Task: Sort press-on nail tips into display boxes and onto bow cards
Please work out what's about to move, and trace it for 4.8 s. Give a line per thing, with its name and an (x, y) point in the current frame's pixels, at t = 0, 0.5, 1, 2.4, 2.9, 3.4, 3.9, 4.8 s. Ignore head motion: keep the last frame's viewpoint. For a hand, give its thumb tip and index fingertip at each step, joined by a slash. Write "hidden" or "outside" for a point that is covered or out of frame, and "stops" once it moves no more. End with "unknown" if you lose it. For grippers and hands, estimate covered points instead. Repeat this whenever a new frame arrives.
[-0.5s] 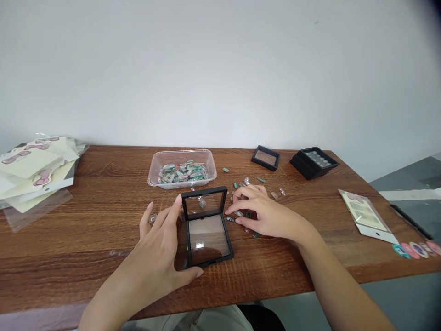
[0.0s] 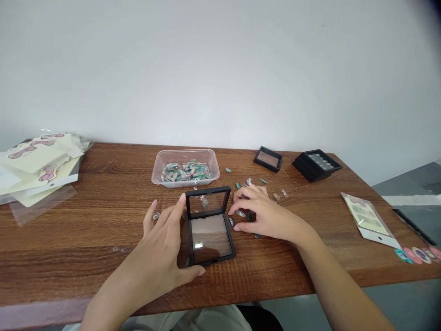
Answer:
dark green plaid nail tip: (232, 222) (230, 222) (231, 217) (213, 228) stops
left hand: (196, 257)/(183, 198) (196, 256)/(184, 196) (199, 257)/(185, 195) (210, 264)/(197, 199) (206, 257)/(192, 199) stops
right hand: (233, 228)/(232, 218) (234, 227)/(232, 222) (234, 218)/(232, 218) (218, 230)/(214, 226) (269, 185)/(266, 193) (268, 212)/(266, 207) (275, 202)/(273, 205) (252, 208)/(247, 212)

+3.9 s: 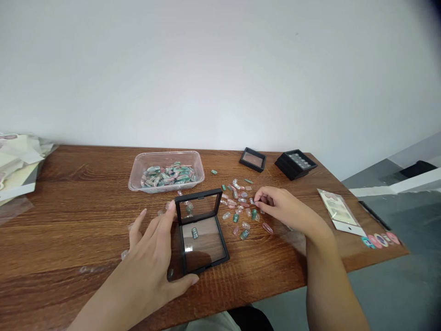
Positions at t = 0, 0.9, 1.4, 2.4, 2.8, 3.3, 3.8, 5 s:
shiny silver nail tip: (226, 216) (226, 216) (224, 226) (194, 238) (191, 237) (189, 236) stops
left hand: (187, 261)/(173, 206) (190, 262)/(174, 205) (187, 262)/(170, 203) (199, 269)/(181, 205) (201, 270)/(183, 205) (200, 270)/(183, 205) (200, 271)/(183, 206) (195, 264)/(177, 205)
right hand: (259, 201)/(258, 205) (237, 209)/(232, 214) (227, 231)/(223, 224) (203, 242)/(198, 235) (202, 239)/(197, 235) (202, 240)/(193, 228) (206, 235)/(201, 231) (248, 199)/(247, 199)

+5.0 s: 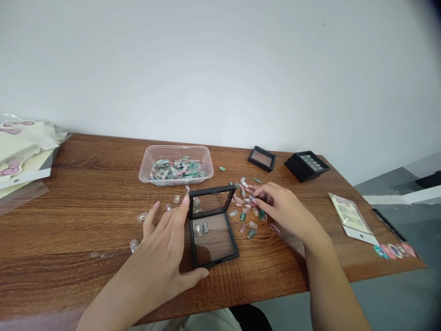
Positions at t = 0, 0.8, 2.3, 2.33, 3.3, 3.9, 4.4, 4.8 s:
pale grey nail tip: hidden hidden (240, 211) (240, 210) (232, 224) stops
left hand: (201, 259)/(187, 199) (200, 259)/(187, 200) (199, 261)/(187, 199) (198, 261)/(187, 199) (196, 257)/(183, 198) (196, 257)/(182, 198) (196, 266)/(187, 205) (199, 271)/(179, 200)
right hand: (257, 198)/(254, 198) (255, 201)/(253, 202) (241, 214)/(238, 212) (241, 214)/(239, 212) (237, 214)/(235, 219) (248, 191)/(242, 192) (250, 183)/(245, 186) (247, 185)/(245, 187)

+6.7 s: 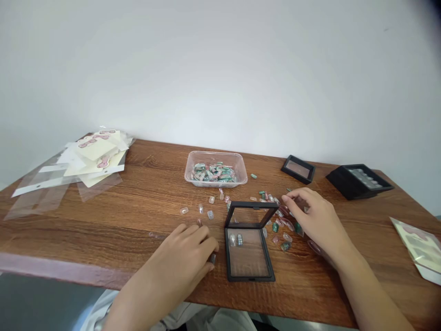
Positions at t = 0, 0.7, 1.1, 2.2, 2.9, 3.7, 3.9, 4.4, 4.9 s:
long blue-grey nail tip: (213, 259) (217, 254) (240, 268) (276, 275) (265, 270) (270, 238) (262, 236) (259, 240) (259, 241)
left hand: (208, 261)/(213, 260) (213, 254)/(214, 258) (233, 273)/(237, 267) (279, 273)/(279, 273) (271, 266)/(274, 279) (239, 244)/(234, 228) (234, 246)/(228, 227) (217, 232)/(201, 218) (217, 232)/(201, 221)
right hand: (285, 197)/(286, 202) (295, 194)/(295, 199) unknown

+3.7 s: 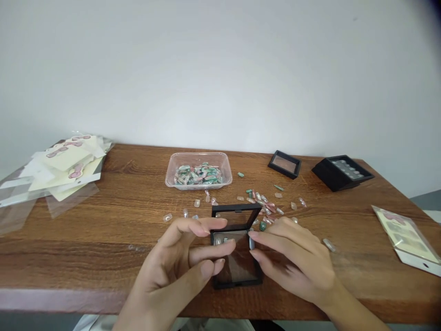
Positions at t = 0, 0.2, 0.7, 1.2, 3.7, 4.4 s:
left hand: (215, 254)/(208, 238) (209, 257)/(200, 238) (189, 244)/(173, 229) (191, 243)/(175, 232) unknown
right hand: (256, 245)/(250, 238) (251, 241)/(245, 237) (248, 243)/(244, 241) (249, 244)/(246, 243) (258, 186)/(256, 191) (199, 175)/(194, 176)

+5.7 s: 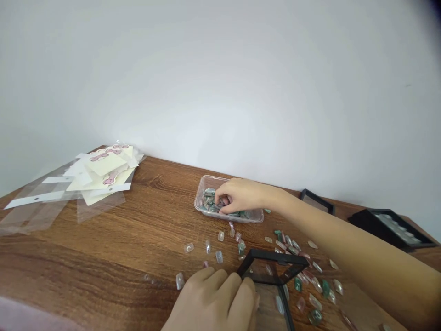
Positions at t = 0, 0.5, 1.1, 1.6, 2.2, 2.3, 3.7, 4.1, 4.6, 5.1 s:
left hand: (240, 284)/(245, 301) (241, 285)/(246, 299) (223, 267)/(228, 266) (227, 264)/(222, 260) (220, 261)/(216, 254) (219, 261)/(215, 254) (217, 262)/(213, 253) (218, 263)/(213, 253) (219, 262)/(213, 254) (224, 261)/(217, 254)
right hand: (222, 213)/(218, 207) (222, 203)/(221, 207) (293, 223)/(289, 228) (307, 252)/(297, 250) (320, 256)/(304, 250) (318, 258)/(304, 253) (334, 274)/(336, 278) (332, 274)/(326, 271) (335, 272)/(333, 273) (336, 269)/(329, 266)

